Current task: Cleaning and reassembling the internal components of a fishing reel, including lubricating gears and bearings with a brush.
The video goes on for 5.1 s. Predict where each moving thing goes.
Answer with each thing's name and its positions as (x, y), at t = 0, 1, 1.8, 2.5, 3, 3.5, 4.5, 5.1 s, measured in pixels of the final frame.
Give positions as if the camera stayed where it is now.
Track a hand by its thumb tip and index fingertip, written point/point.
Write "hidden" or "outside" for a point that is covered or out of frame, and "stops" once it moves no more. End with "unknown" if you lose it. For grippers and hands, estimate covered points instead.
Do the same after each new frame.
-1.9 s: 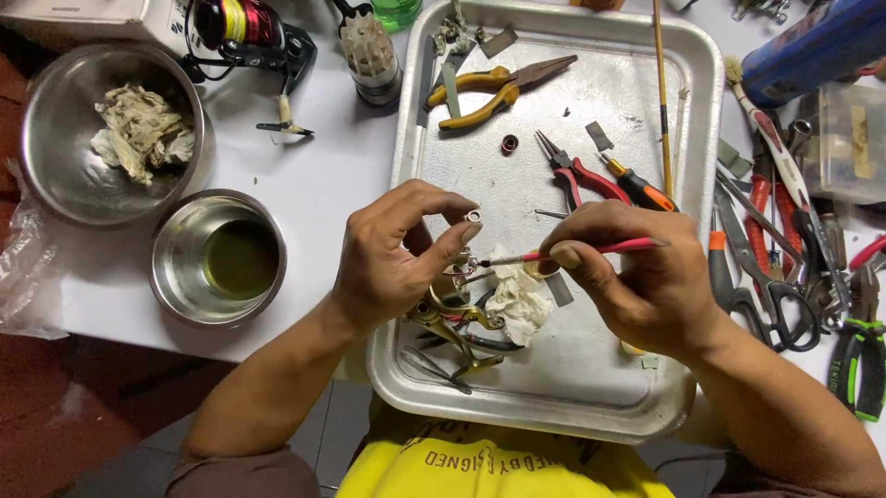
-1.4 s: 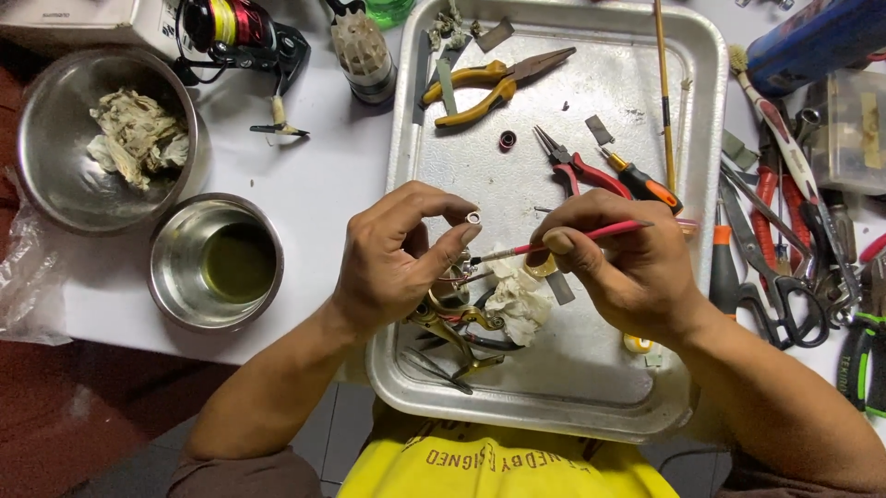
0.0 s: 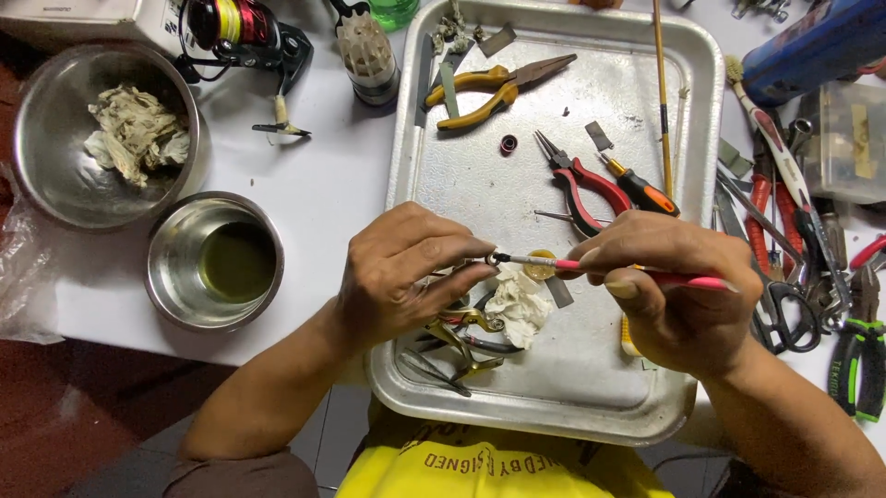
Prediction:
thin pink-handled brush: (609, 271) (608, 305) (538, 249) (555, 223) (532, 219) (531, 228) stops
small silver ring bearing: (491, 259) (501, 266) (503, 289) (518, 269) (476, 268) (479, 268) stops
left hand: (498, 270)/(488, 248) (503, 276)/(499, 254) (490, 298)/(498, 277) (486, 285)/(473, 228) (465, 285)/(463, 268) (459, 289)/(469, 271) stops
right hand: (622, 276)/(594, 264) (582, 316)/(573, 287) (517, 289)/(489, 283) (523, 282)/(516, 259) (485, 277)/(487, 254) (478, 284)/(490, 265) (473, 289)/(489, 263) (486, 279)/(492, 261)

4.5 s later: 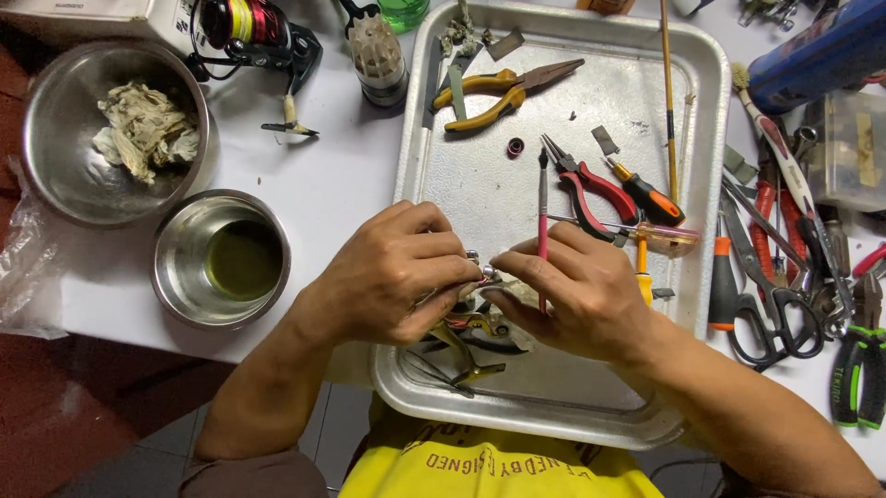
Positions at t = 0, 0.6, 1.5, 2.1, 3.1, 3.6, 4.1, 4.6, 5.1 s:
thin pink-handled brush: (543, 230) (548, 232) (601, 183) (560, 265) (575, 300) stops
small metal line roller: hidden hidden hidden hidden hidden (515, 279) (487, 266) stops
left hand: (464, 285)/(478, 273) (469, 287)/(478, 272) (466, 285)/(472, 269) (467, 246)/(465, 229) (474, 249)/(458, 239) (487, 295)/(472, 262) (483, 285)/(475, 261) (493, 286)/(473, 262) (491, 276)/(473, 267)
right hand: (480, 290)/(496, 263) (493, 279)/(499, 262) (551, 254)/(537, 211) (575, 321)/(566, 293) (585, 296)/(589, 282) (518, 285)/(524, 278) (497, 265)/(496, 262) stops

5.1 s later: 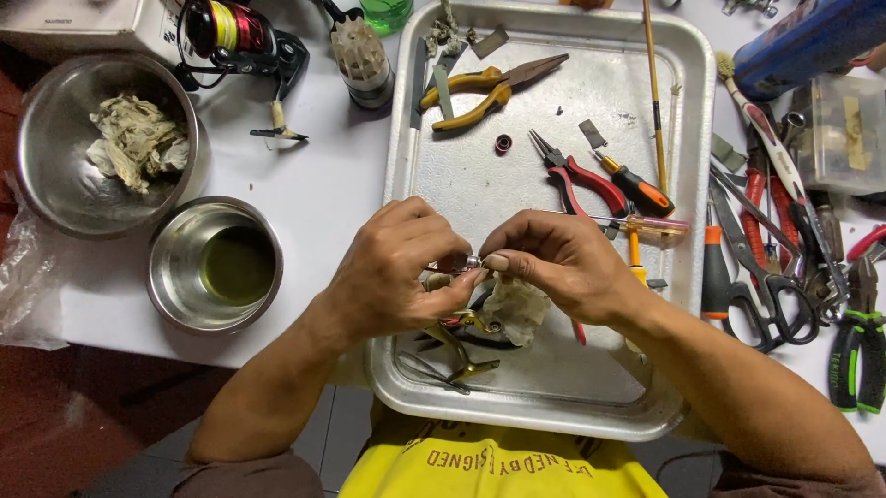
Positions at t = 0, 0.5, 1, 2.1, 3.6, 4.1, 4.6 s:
small metal line roller: (478, 261) (477, 262) (478, 263) (478, 262) (488, 256) (490, 259) (524, 239)
left hand: (481, 272)/(463, 263) (480, 270)/(470, 260) (482, 274)/(470, 258) (476, 273)/(471, 257) (466, 276)/(468, 247) (463, 273)/(466, 253) (447, 255)/(461, 245)
right hand: (493, 261)/(485, 260) (488, 259)/(479, 255) (491, 261)/(482, 255) (490, 262)/(480, 254) (503, 259)/(488, 230) (504, 259)/(491, 246) (536, 242)/(525, 231)

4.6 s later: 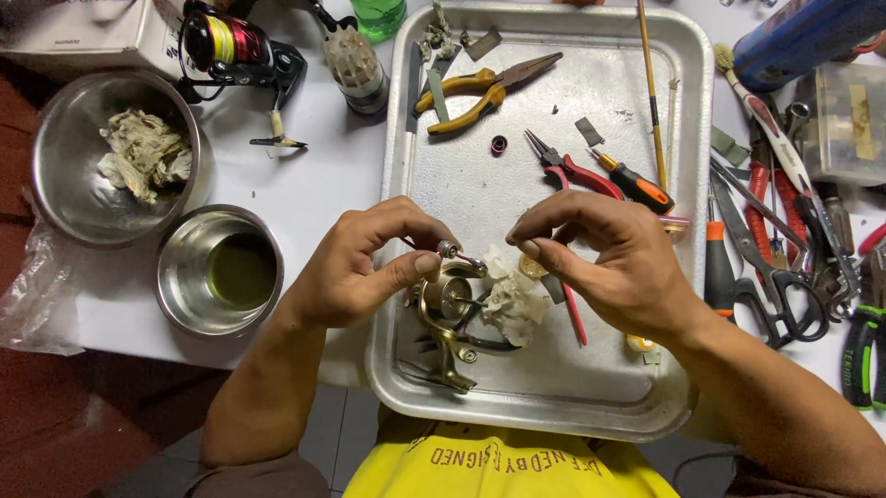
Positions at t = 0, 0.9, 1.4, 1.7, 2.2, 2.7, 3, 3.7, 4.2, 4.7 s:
gold spinning reel body with bail arm: (447, 307) (434, 312) (438, 313) (439, 312) (440, 312) (443, 312) (445, 312) (445, 317) (434, 319) (443, 324)
small metal line roller: (514, 241) (485, 264) (471, 260) (472, 263) (474, 261) (480, 260) (480, 262) (489, 268) (473, 249) (482, 243)
left hand: (436, 258)/(452, 248) (454, 256)/(476, 253) (466, 261)/(481, 259) (466, 262)/(481, 261) (469, 262)/(481, 261) (469, 262)/(484, 260) (471, 265)/(485, 260) (473, 269)/(491, 267) (456, 247)/(474, 246) (465, 245)/(481, 242)
right hand: (526, 244)/(515, 233) (494, 281)/(493, 262) (480, 279)/(478, 259) (482, 282)/(480, 262) (480, 279)/(481, 262) (478, 282)/(490, 264) (488, 277)/(489, 261) (468, 291)/(497, 268) (490, 267)/(498, 233) (483, 269)/(487, 226)

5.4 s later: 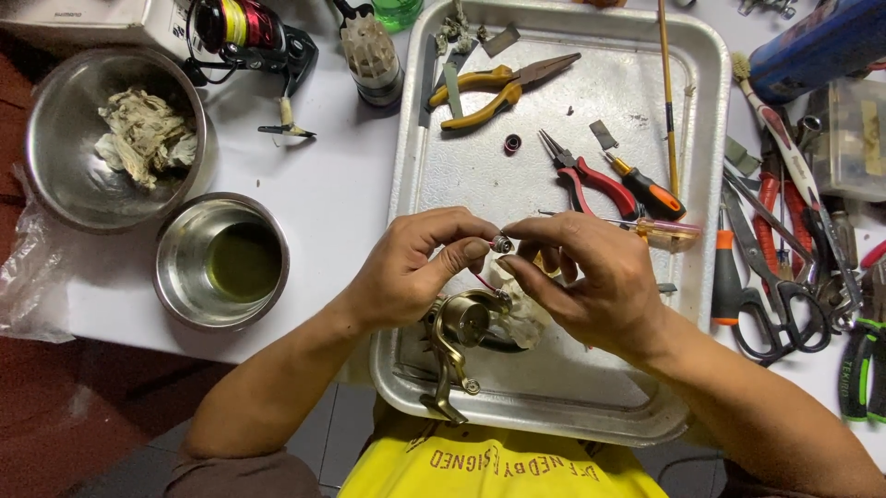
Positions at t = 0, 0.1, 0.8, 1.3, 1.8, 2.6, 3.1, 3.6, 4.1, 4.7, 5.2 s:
gold spinning reel body with bail arm: (464, 322) (455, 325) (435, 333) (434, 332) (437, 333) (463, 327) stops
small metal line roller: (503, 245) (501, 249) hidden hidden (493, 253) (510, 260) stops
left hand: (484, 247)/(498, 241) (481, 245)/(502, 244) (481, 248)/(504, 255) (480, 245)/(504, 252) (485, 249)/(508, 253) (495, 264)/(509, 256) (498, 272)/(512, 259) (499, 267)/(512, 252) (491, 269)/(512, 248) (501, 263)/(510, 259) (503, 263)/(509, 259)
right hand: (505, 260)/(509, 232) (503, 263)/(511, 234) (494, 300)/(492, 244) (495, 303)/(489, 245) (511, 284)/(505, 246) (511, 272)/(516, 245) (505, 275)/(537, 259) (510, 278)/(531, 260) (519, 271)/(535, 262) (523, 265)/(529, 269) (524, 269)/(533, 262)

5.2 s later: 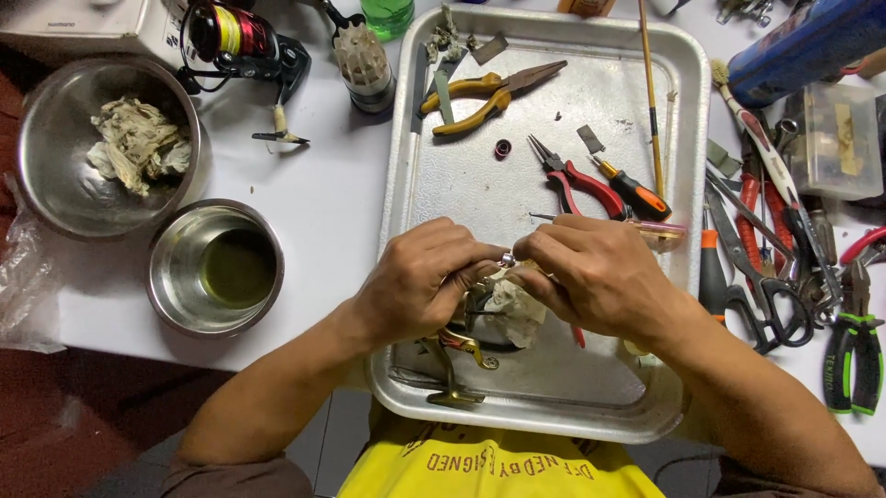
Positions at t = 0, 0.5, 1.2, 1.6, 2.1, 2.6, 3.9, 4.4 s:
left hand: (495, 263)/(501, 260) (495, 262)/(504, 261) (497, 262)/(506, 261) (495, 263)/(504, 263) (497, 263)/(506, 262) (495, 261)/(504, 260) (471, 234)/(486, 226) (457, 235)/(481, 222)

